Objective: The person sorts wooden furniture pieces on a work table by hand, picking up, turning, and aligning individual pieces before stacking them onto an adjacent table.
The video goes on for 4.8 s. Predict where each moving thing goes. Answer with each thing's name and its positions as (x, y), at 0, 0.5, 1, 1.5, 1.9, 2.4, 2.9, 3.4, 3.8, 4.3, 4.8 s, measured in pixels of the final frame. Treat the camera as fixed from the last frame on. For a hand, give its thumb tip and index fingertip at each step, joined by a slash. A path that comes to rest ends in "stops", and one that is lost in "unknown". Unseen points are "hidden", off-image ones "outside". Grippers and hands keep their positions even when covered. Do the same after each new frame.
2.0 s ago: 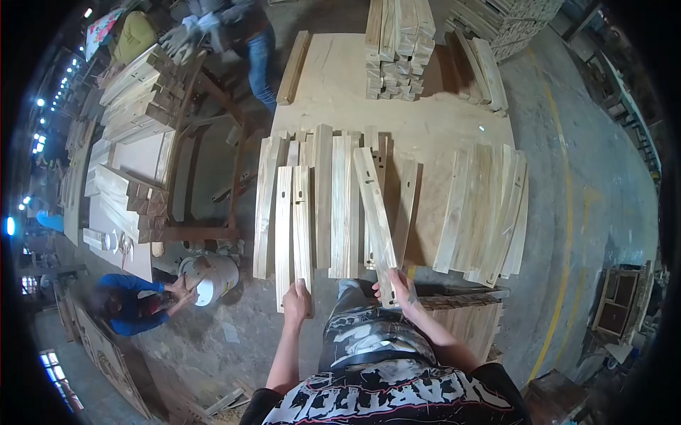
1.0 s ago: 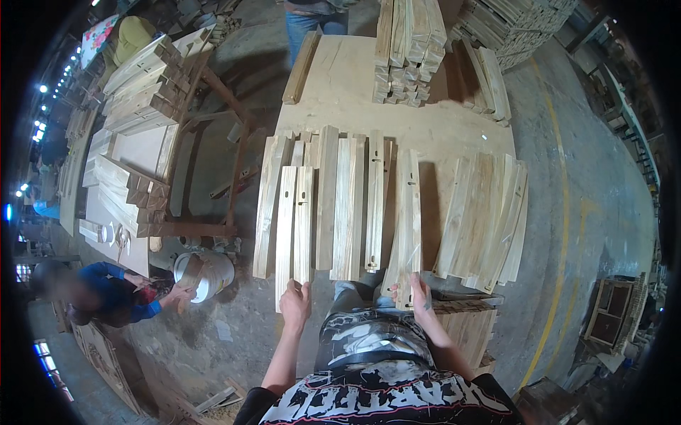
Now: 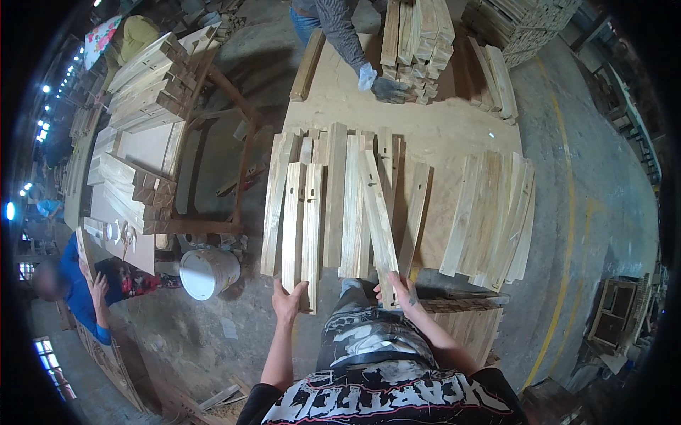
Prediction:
mortised wooden slat 1: (380, 224) (351, 222) (337, 223) (339, 222) (342, 222) (369, 220) (451, 232) (459, 228) (454, 228) (451, 225) (441, 230)
mortised wooden slat 2: (292, 231) (298, 235) (309, 233) (308, 232) (298, 228) (291, 237) stops
mortised wooden slat 4: (415, 218) (415, 218) (415, 218) (415, 218) (415, 218) (415, 218) (412, 223) (410, 221) (413, 223) (402, 224) (394, 227)
left hand: (302, 284)/(288, 280) (293, 280)/(302, 281) (302, 279)/(312, 281) (304, 278)/(311, 281) (291, 283)/(288, 283) (337, 276)/(336, 280) (398, 284)/(390, 285) (402, 281)/(386, 277) (404, 288)/(395, 284) (386, 273)/(389, 278) (370, 273)/(374, 281)
right hand: (392, 273)/(384, 278) (384, 272)/(372, 279) (393, 270)/(375, 282) (393, 268)/(379, 277) (397, 266)/(379, 280) (407, 276)/(391, 284) (434, 273)/(426, 277) (411, 275)/(408, 281) (414, 277)/(406, 282) (416, 281)/(407, 288) (421, 282)/(412, 285)

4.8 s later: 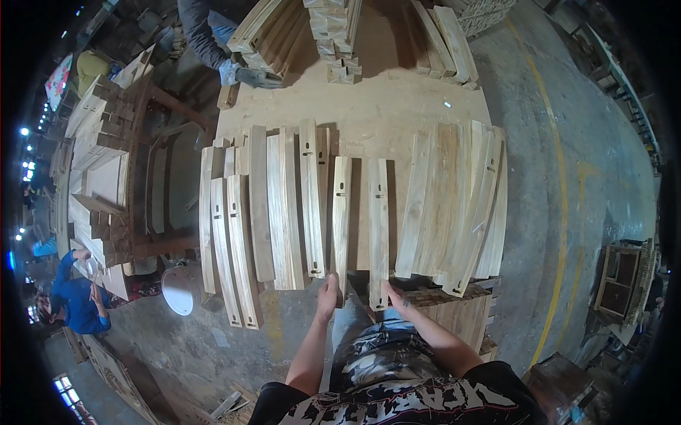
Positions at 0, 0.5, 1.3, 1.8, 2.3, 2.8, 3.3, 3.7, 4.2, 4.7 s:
mortised wooden slat 1: (379, 232) (400, 223) stops
mortised wooden slat 5: (412, 204) (412, 204) (407, 202) (397, 228) (400, 235) (342, 261) (355, 207) (369, 223) (415, 222) (417, 222)
left hand: (328, 275)/(336, 282) (344, 300)/(330, 288) (393, 268)/(377, 258) (383, 280)/(396, 287) (363, 282)/(356, 278) (302, 247)/(301, 202) (358, 306)/(355, 293) (356, 289)/(367, 289) (405, 266)/(391, 275) (327, 232)/(306, 220)
right hand: (385, 282)/(379, 284) (398, 280)/(390, 283) (386, 279)/(394, 280) (409, 259)/(392, 264) (391, 266)/(400, 253) (364, 296)/(369, 261) (349, 281)/(366, 248) (368, 273)/(381, 248) (400, 291)/(396, 286) (404, 289)/(403, 285)

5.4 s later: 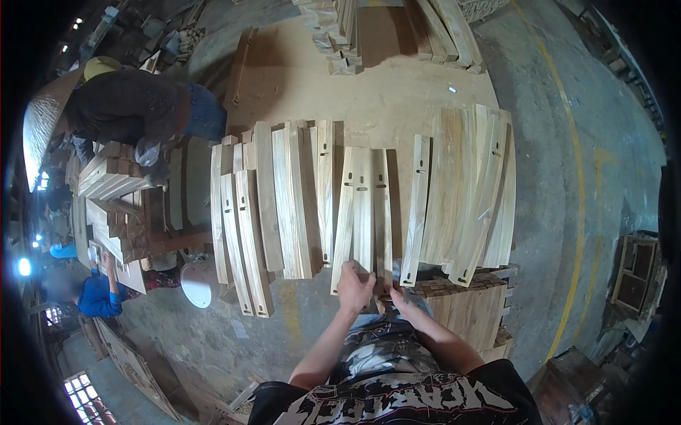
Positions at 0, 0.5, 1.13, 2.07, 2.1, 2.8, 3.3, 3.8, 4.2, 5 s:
mortised wooden slat 1: (383, 221) (385, 226) (388, 223) (392, 226) (392, 226) (398, 226) (402, 220) (399, 219) (414, 224) (385, 226)
mortised wooden slat 6: (363, 218) (369, 229) (367, 228) (371, 224) (372, 225) (372, 221) (381, 219) (368, 216) (376, 222) (365, 228)
left hand: (373, 274)/(354, 267) (358, 278)/(369, 297) (356, 285)/(366, 289) (359, 281)/(364, 289) (361, 281)/(365, 286) (361, 278)/(362, 282) (389, 272)/(366, 258) (384, 258)/(353, 238) (374, 257)/(358, 244) (376, 266)/(362, 259)
right hand: (384, 282)/(381, 284) (398, 283)/(386, 286) (396, 289)/(389, 290) (394, 287)/(385, 292) (393, 287)/(384, 292) (388, 294)/(385, 293) (390, 290)/(383, 289) (373, 299)/(373, 296) (394, 279)/(370, 282) (383, 293)/(388, 286)

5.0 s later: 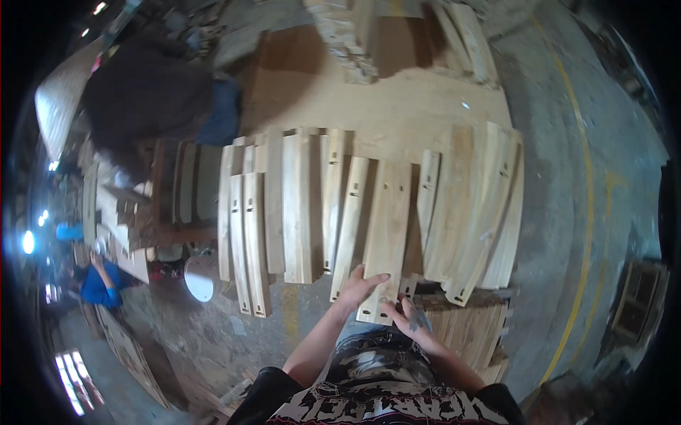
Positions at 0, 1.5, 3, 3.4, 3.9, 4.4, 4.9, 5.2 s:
mortised wooden slat 1: (395, 239) (133, 247) hidden hidden hidden hidden hidden hidden
mortised wooden slat 3: (254, 243) (254, 243) (260, 232) (267, 236) (261, 237) (325, 229) (339, 239) (343, 237)
mortised wooden slat 4: (349, 226) (349, 226) (377, 227) (380, 231) (375, 230) (383, 231) (388, 230) (377, 226)
mortised wooden slat 6: (377, 238) (131, 257) hidden hidden hidden hidden hidden hidden
left hand: (383, 276)/(370, 267) (145, 259)/(141, 251) (255, 255)/(248, 249) (276, 273)/(258, 268) (263, 274)/(253, 275) (312, 270)/(315, 261) (328, 276)/(330, 273) (330, 271)/(333, 271)
right hand: (387, 304)/(392, 297) (393, 259)/(390, 248) (366, 278)/(377, 279) (387, 281)/(383, 284) (378, 279)/(381, 282) (383, 281)/(371, 287) (391, 278)/(370, 281) (373, 287)/(389, 279)

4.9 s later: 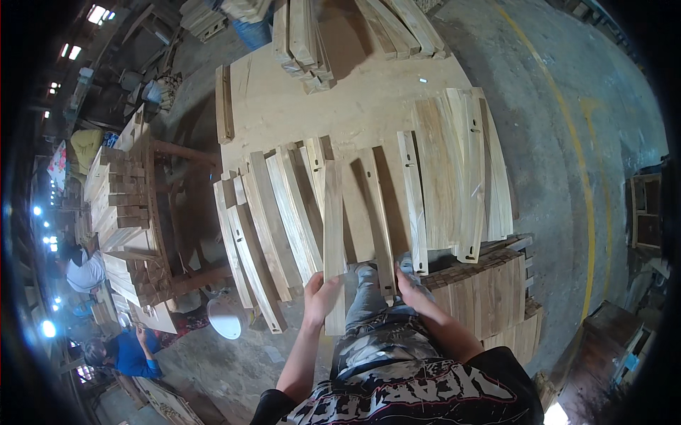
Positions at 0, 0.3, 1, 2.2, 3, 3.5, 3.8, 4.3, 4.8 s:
mortised wooden slat 3: (334, 242) (337, 240) (337, 236) (361, 226) (353, 230) (354, 234) (360, 229) (331, 220) (316, 218)
mortised wooden slat 4: (378, 221) (368, 221) (370, 220) (385, 219) (394, 219) (389, 226) (389, 222) (393, 221) (387, 219)
left hand: (335, 279)/(336, 276) (336, 274)/(338, 274) (341, 268)/(340, 267) (361, 270)/(377, 273) (349, 272)/(366, 274) (351, 277)/(372, 283) (370, 279)/(366, 284) (337, 269)/(357, 272) (336, 304)/(358, 307)
right hand: (396, 264)/(377, 273) (382, 278)/(395, 267) (379, 266)/(385, 261) (398, 276)/(401, 275) (409, 271)/(388, 283) (405, 283)/(392, 295) (413, 280)/(403, 290) (431, 274)/(426, 274) (440, 263)/(437, 262)

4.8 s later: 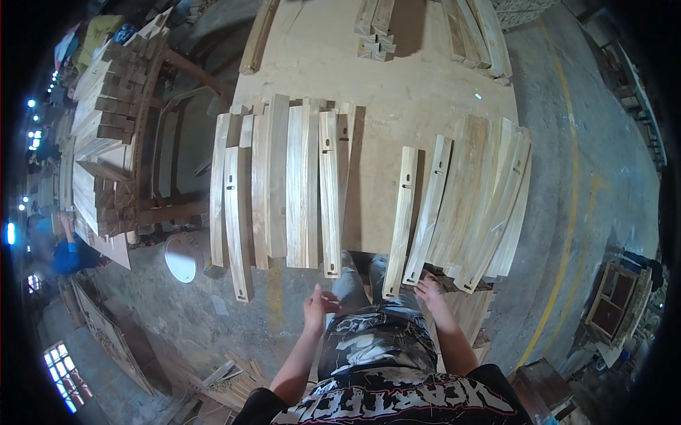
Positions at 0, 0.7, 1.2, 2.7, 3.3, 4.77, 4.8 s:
mortised wooden slat 2: (233, 224) (236, 217) (233, 212) (323, 209) (372, 210) (242, 192) (242, 192)
mortised wooden slat 5: (431, 209) (431, 209) (431, 209) (431, 209) (431, 209) (414, 215) (415, 216)
left hand: (314, 285)/(334, 293) (227, 255)/(223, 256) (248, 270)/(232, 270) (338, 270)/(322, 255) (372, 295)/(364, 282) (399, 264)/(385, 253) (400, 264)/(387, 253)
right hand: (423, 273)/(419, 271) (431, 269)/(424, 264) (432, 266)/(425, 265) (414, 265)/(411, 258) (365, 244)/(358, 241) (409, 284)/(404, 279) (416, 283)/(409, 278)

